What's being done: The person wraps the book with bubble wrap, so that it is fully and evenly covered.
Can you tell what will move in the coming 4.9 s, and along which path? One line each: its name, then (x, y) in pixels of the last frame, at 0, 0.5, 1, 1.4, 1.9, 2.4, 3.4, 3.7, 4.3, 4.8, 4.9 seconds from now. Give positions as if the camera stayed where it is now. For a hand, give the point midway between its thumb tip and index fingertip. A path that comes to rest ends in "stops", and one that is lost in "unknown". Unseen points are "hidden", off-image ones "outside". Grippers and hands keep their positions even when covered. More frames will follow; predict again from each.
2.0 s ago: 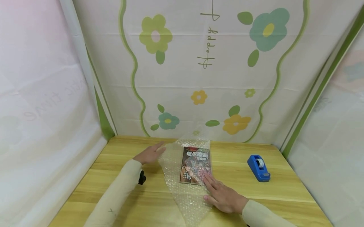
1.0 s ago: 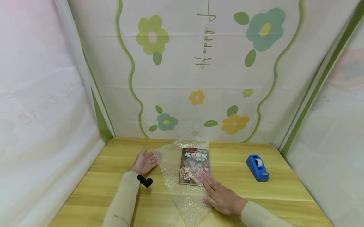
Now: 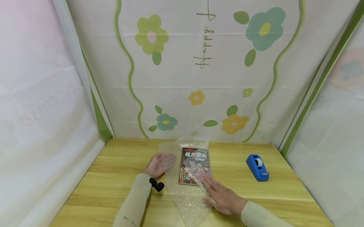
left hand: (167, 156) (170, 157) (172, 157) (175, 156) (181, 158) (185, 162) (188, 166) (189, 167) stops

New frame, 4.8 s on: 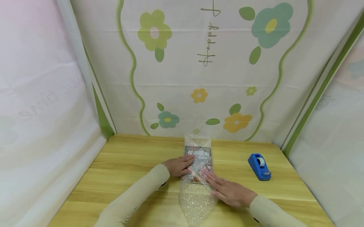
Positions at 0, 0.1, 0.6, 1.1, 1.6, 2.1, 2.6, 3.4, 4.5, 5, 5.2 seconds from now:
left hand: (192, 167) (192, 167) (192, 168) (193, 168) (193, 167) (193, 168) (193, 168) (192, 166) (176, 184) (175, 187) (177, 190)
right hand: (209, 186) (209, 185) (211, 174) (209, 167) (210, 168) (211, 167) (210, 163) stops

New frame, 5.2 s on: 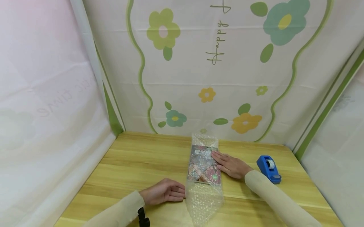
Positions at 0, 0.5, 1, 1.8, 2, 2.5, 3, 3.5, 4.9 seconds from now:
clear bubble wrap sheet: (204, 175) (204, 175) (205, 169) (205, 165) (205, 165) (205, 164) (205, 164) stops
left hand: (183, 189) (188, 195) (189, 194) (197, 197) (198, 196) (198, 175) (204, 170) (200, 162) (199, 162)

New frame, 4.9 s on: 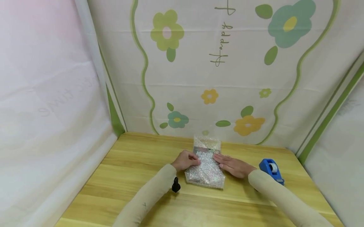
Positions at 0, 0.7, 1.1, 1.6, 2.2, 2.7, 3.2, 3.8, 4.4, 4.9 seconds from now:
left hand: (201, 164) (200, 165) (200, 164) (200, 164) (197, 159) (198, 180) unknown

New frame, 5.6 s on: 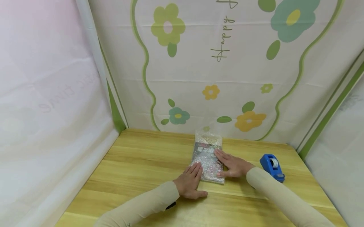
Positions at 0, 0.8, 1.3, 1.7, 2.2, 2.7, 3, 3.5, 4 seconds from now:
right hand: (217, 164) (217, 163) (219, 148) (221, 140) (222, 136) (224, 138) (225, 138) (223, 139) (220, 137)

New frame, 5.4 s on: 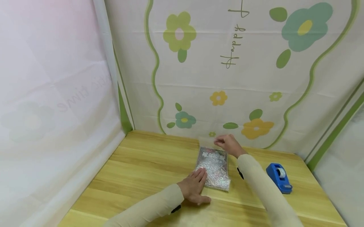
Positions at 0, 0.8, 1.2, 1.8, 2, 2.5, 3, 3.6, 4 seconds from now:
right hand: (215, 145) (213, 155) (214, 160) (214, 164) (214, 164) (214, 166) (215, 173) stops

